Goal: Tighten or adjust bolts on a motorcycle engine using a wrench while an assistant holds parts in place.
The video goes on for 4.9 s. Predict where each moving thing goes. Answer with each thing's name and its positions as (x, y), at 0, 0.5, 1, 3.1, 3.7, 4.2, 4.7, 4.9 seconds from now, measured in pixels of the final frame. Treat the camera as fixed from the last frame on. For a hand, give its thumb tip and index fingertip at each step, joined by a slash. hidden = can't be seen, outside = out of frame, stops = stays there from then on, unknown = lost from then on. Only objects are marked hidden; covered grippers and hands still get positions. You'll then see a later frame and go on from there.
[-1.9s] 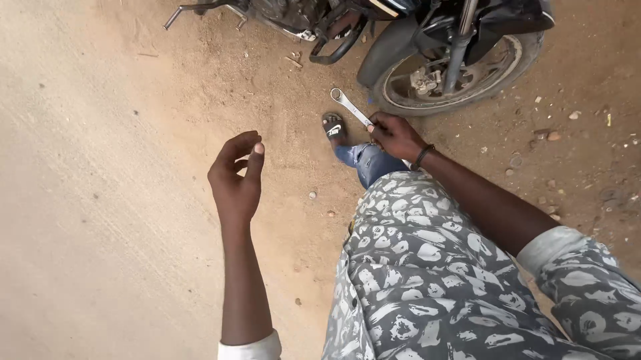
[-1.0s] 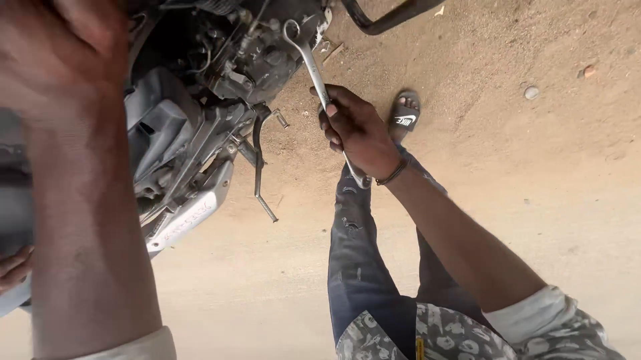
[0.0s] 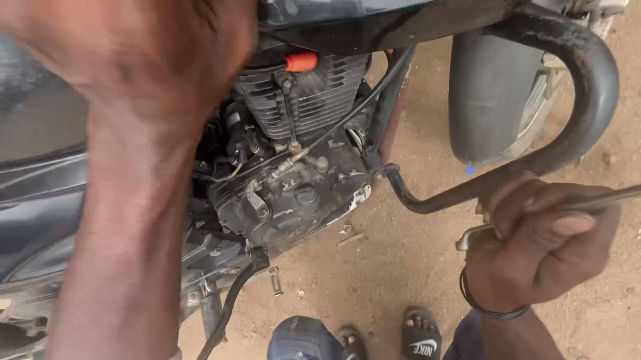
silver double-ended ring wrench: (591, 203) outside (596, 183) (592, 230) (593, 230) (594, 232) (393, 188) (362, 171)
orange spark plug cap: (301, 62) (307, 81) (309, 47) hidden (281, 115) (281, 115) hidden hidden
left hand: (218, 6)/outside (288, 88)/(282, 66) (284, 65)/(277, 49) unknown
right hand: (570, 218)/(524, 209) (607, 256)/(581, 208) (550, 222)/(531, 183) (567, 248)/(561, 203) (574, 250)/(556, 201) (558, 252)/(545, 200) (391, 177)/(365, 157) (359, 162)/(341, 144)

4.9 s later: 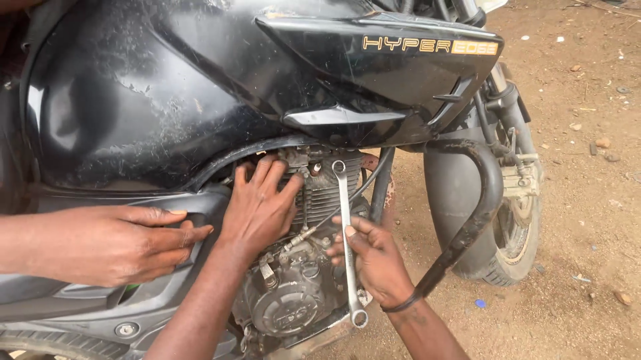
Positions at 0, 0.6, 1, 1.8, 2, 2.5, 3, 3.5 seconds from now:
silver double-ended ring wrench: (349, 240) (316, 246) (315, 236) (313, 234) (314, 238) (314, 238) (307, 235) (304, 235)
orange spark plug cap: hidden hidden hidden (299, 220) (300, 224) (307, 205) stops
left hand: (293, 199)/(291, 182) (291, 208)/(299, 161) (299, 201)/(305, 158) (306, 204)/(308, 157) (305, 207)/(307, 162) (286, 114)/(244, 75) (283, 122)/(241, 77) (285, 114)/(237, 80)
right hand: (346, 231)/(333, 219) (319, 222)/(312, 219) (320, 215)/(305, 218) (304, 227)/(302, 234) (302, 232)/(303, 238) (323, 223)/(309, 245) (310, 222)/(298, 241) (307, 223)/(291, 239)

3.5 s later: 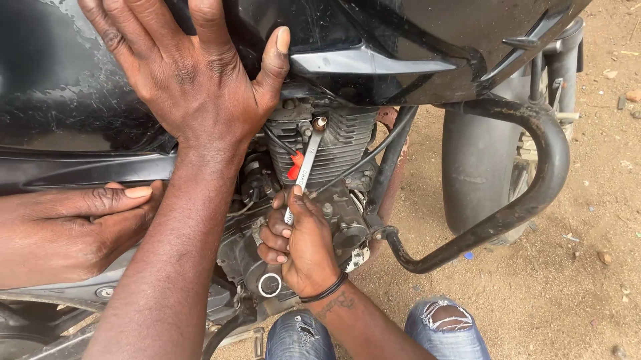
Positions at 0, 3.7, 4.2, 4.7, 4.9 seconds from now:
silver double-ended ring wrench: (294, 202) (380, 177) (405, 187) (397, 177) (393, 176)
right hand: (299, 187)/(279, 206) (379, 184)/(365, 187) (404, 199)/(390, 201) (395, 196)/(383, 198) (394, 197)/(380, 201)

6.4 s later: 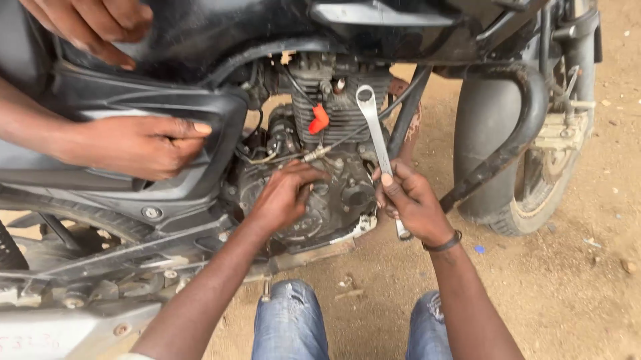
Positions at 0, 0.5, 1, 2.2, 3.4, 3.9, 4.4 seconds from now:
silver double-ended ring wrench: (383, 160) (382, 159) (381, 166) (380, 172) (375, 173) stops
left hand: (307, 192)/(328, 179) (319, 184)/(320, 168) (306, 189)/(309, 182) (326, 191)/(314, 183) (325, 195)/(311, 181) (303, 184)/(324, 180) (320, 185)/(325, 180)
right hand: (384, 177)/(375, 178) (383, 176)/(372, 178) (377, 182)/(368, 182) (377, 188)/(371, 189) (377, 190)/(371, 194) stops

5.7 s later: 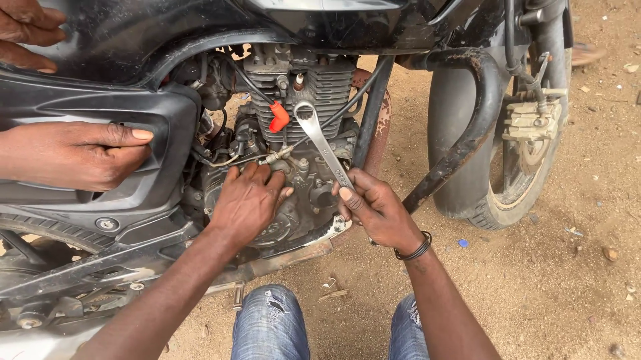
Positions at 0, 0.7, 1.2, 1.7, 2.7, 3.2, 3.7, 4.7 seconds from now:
silver double-ended ring wrench: (339, 172) (333, 176) (339, 175) (349, 177) (258, 156) (281, 159) (334, 151) (254, 152)
left hand: (290, 191)/(276, 184) (283, 179)/(275, 182) (276, 187)/(274, 182) (270, 152)/(257, 140) outside unknown
right hand: (341, 192)/(334, 195) (336, 196)/(329, 198) (339, 192)/(332, 194) (346, 171)/(333, 179) (265, 137)/(252, 144) (282, 140)/(267, 154) (342, 163)/(324, 152) (248, 151)/(237, 150)

